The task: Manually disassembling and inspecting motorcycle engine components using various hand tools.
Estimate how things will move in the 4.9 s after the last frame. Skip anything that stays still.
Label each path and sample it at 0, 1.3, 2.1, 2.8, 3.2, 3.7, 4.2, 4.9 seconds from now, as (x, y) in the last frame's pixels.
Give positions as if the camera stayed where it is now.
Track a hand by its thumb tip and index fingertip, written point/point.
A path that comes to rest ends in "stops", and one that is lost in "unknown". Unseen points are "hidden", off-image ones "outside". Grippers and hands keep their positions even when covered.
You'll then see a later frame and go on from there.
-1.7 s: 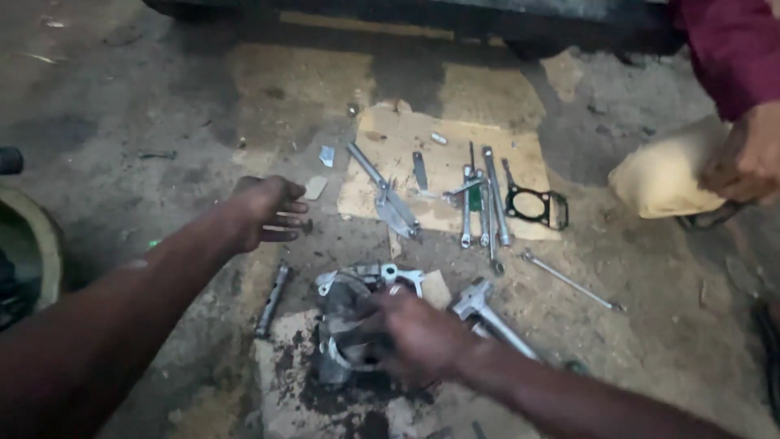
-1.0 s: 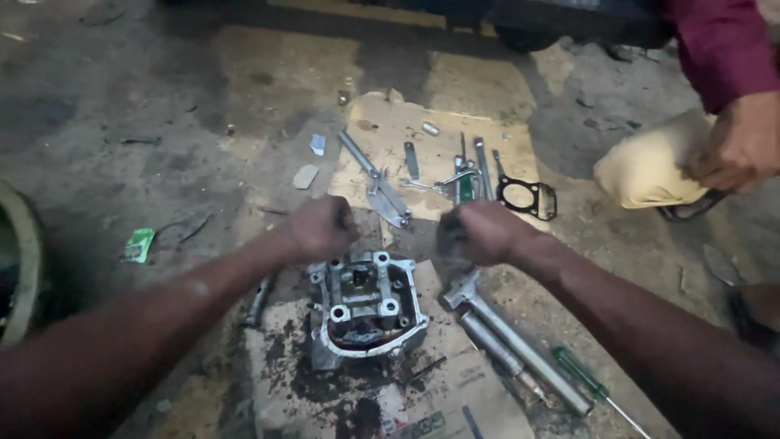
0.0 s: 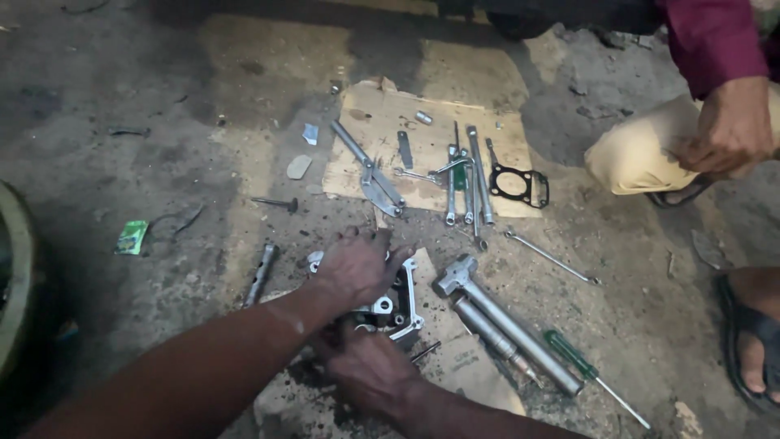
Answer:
dirty grey rag: (331, 339) (401, 345) (363, 177) (328, 324) (311, 338) (404, 331) (289, 331) (403, 319)
left hand: (411, 250)/(386, 234) (410, 232)/(378, 236) (240, 119)/(322, 166) (221, 146)/(235, 161) (267, 154)/(271, 173) (266, 182)/(266, 197) (314, 195)/(307, 211) (307, 219)/(299, 224)
right hand: (348, 376)/(337, 358) (422, 343)/(403, 326) (359, 191)/(348, 171) (356, 344)/(350, 340) (313, 372)/(307, 345) (419, 341)/(419, 328) (318, 376)/(303, 354) (393, 314)/(396, 299)

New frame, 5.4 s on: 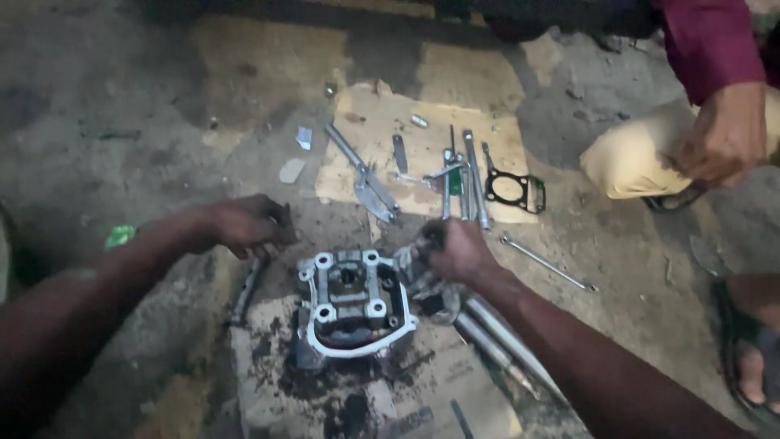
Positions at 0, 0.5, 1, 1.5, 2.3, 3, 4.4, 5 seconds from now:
dirty grey rag: (425, 268) (431, 252) (452, 231) (345, 236) (326, 295) (304, 365) (343, 251) (335, 253)
left hand: (300, 234)/(289, 237) (297, 233)/(293, 234) (299, 222)/(289, 229) (289, 213)/(282, 223) (251, 181)/(250, 194) (299, 212)/(295, 218) stops
right hand: (424, 258)/(416, 240) (412, 241)/(414, 235) (429, 220)/(429, 215) (342, 230)/(344, 221) (266, 296)/(258, 280) (359, 371)/(354, 362) (341, 252)/(331, 241) (333, 262)/(325, 252)

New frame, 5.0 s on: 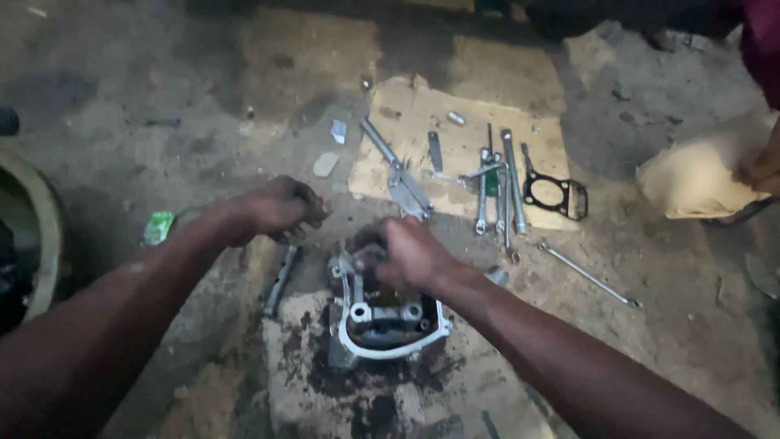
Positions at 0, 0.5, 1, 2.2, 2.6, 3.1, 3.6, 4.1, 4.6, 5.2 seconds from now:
dirty grey rag: (363, 259) (360, 260) (370, 257) (328, 271) (323, 289) (317, 241) (344, 278) (338, 284) (332, 308) (339, 288)
left hand: (329, 216)/(320, 216) (317, 222)/(310, 223) (312, 218)/(309, 217) (294, 200)/(303, 208) (306, 207)/(309, 218) (319, 225)/(331, 249) (341, 293)/(351, 284) (333, 298)/(332, 276) (324, 339)/(333, 300) (323, 306)/(324, 286)
right hand: (361, 268)/(353, 257) (353, 249)/(346, 232) (365, 240)/(359, 227) (308, 353)/(312, 356) (289, 345)/(302, 308) (314, 274)/(321, 243) (390, 313)/(391, 249) (394, 340)/(390, 249) (396, 339)/(393, 250) (391, 338)/(395, 253)

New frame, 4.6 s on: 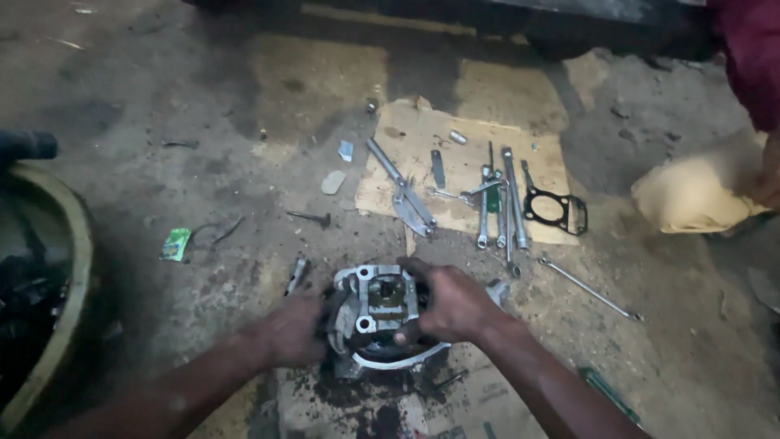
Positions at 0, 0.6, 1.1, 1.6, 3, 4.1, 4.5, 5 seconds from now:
metal engine cylinder head: (388, 320) (388, 315) (387, 310) (381, 316) (379, 306) (379, 301) (377, 309) (378, 301)
dirty grey rag: (340, 317) (347, 298) (339, 275) (343, 280) (365, 365) (412, 352) (442, 356) (336, 358)
left hand: (333, 346)/(341, 309) (331, 315)/(332, 297) (334, 277)/(324, 282) (338, 300)/(342, 292) (319, 393)/(326, 378) (382, 384)/(400, 352) (424, 387)/(441, 363) (319, 378)/(338, 348)
right hand: (402, 345)/(398, 261) (396, 344)/(400, 263) (396, 338)/(402, 259) (394, 341)/(396, 261) (389, 336)/(397, 256) (392, 332)/(400, 253) (388, 337)/(396, 255) (391, 316)/(408, 245)

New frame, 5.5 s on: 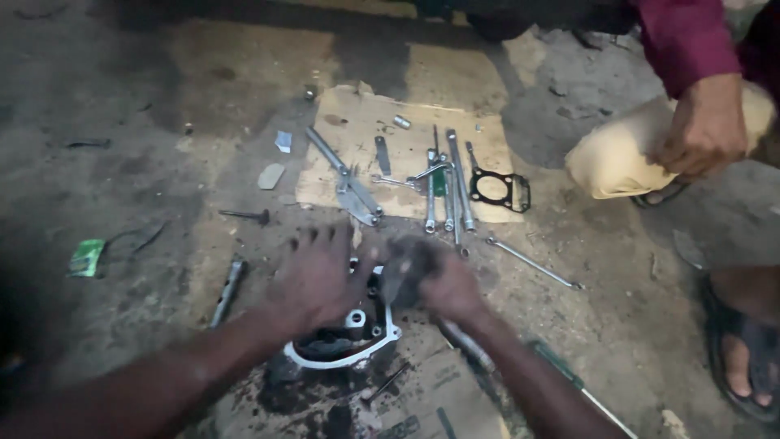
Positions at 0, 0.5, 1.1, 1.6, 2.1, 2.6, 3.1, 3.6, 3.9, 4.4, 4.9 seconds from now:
metal engine cylinder head: (345, 317) (346, 307) (349, 312) (371, 267) (338, 315) (343, 312) (346, 312) (333, 317) (338, 315) (336, 314) (345, 315)
dirty grey rag: (409, 268) (421, 276) (410, 304) (501, 256) (386, 259) (416, 339) (393, 405) (353, 347) (331, 421) (369, 417) (386, 403)
left hand: (367, 252)/(345, 227) (364, 261)/(338, 251) (381, 299)/(343, 231) (331, 301)/(329, 227) (307, 357)/(301, 255) (286, 346)/(309, 256) (293, 352)/(320, 268) (295, 352)/(314, 264) (292, 351)/(313, 269) (291, 356)/(311, 268) (288, 340)/(320, 258)
right hand: (402, 261)/(402, 239) (423, 274)/(422, 260) (411, 310)/(408, 294) (517, 251)/(504, 244) (389, 265)/(389, 233) (408, 351)/(395, 328) (403, 415)/(388, 396) (364, 395)/(356, 361) outside/(348, 419) outside/(375, 403) (424, 392)/(421, 371)

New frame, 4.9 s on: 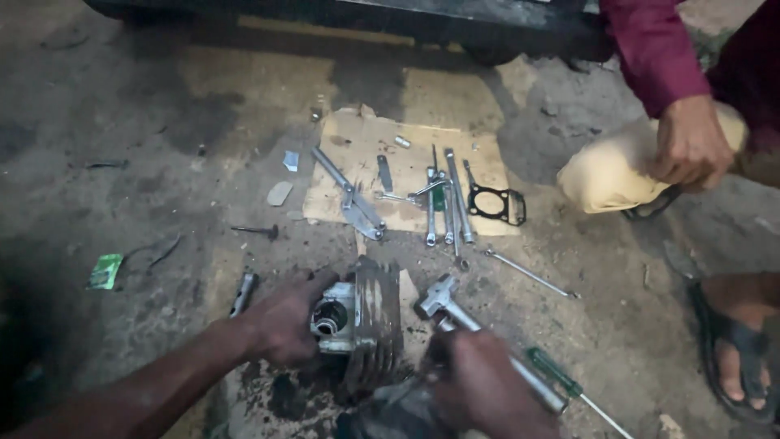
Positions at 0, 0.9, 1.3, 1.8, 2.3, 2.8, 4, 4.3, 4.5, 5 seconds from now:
metal engine cylinder head: (360, 323) (357, 320) (358, 328) (369, 327) (379, 325) (397, 318) (389, 286) (377, 293) (373, 294) (380, 287)
dirty grey rag: (400, 405) (409, 320) (370, 289) (426, 237) (437, 267) (471, 272) (459, 257) (391, 264) (381, 255) (433, 251)
left hand: (309, 347)/(335, 273) (317, 349)/(333, 276) (317, 351)/(334, 298) (325, 342)/(364, 275) (396, 323)/(408, 260) (440, 314)/(412, 293) (365, 318)/(357, 278) (365, 331)/(365, 285) (352, 333)/(356, 283) (347, 317)/(342, 269)
right hand: (434, 393)/(431, 374) (403, 331)/(396, 312) (387, 297)/(375, 280) (424, 265)/(415, 249) (435, 277)/(441, 266) (474, 275)/(472, 265) (441, 260)/(440, 246) (388, 273)/(386, 251) (397, 262)/(398, 241) (440, 264)/(436, 252)

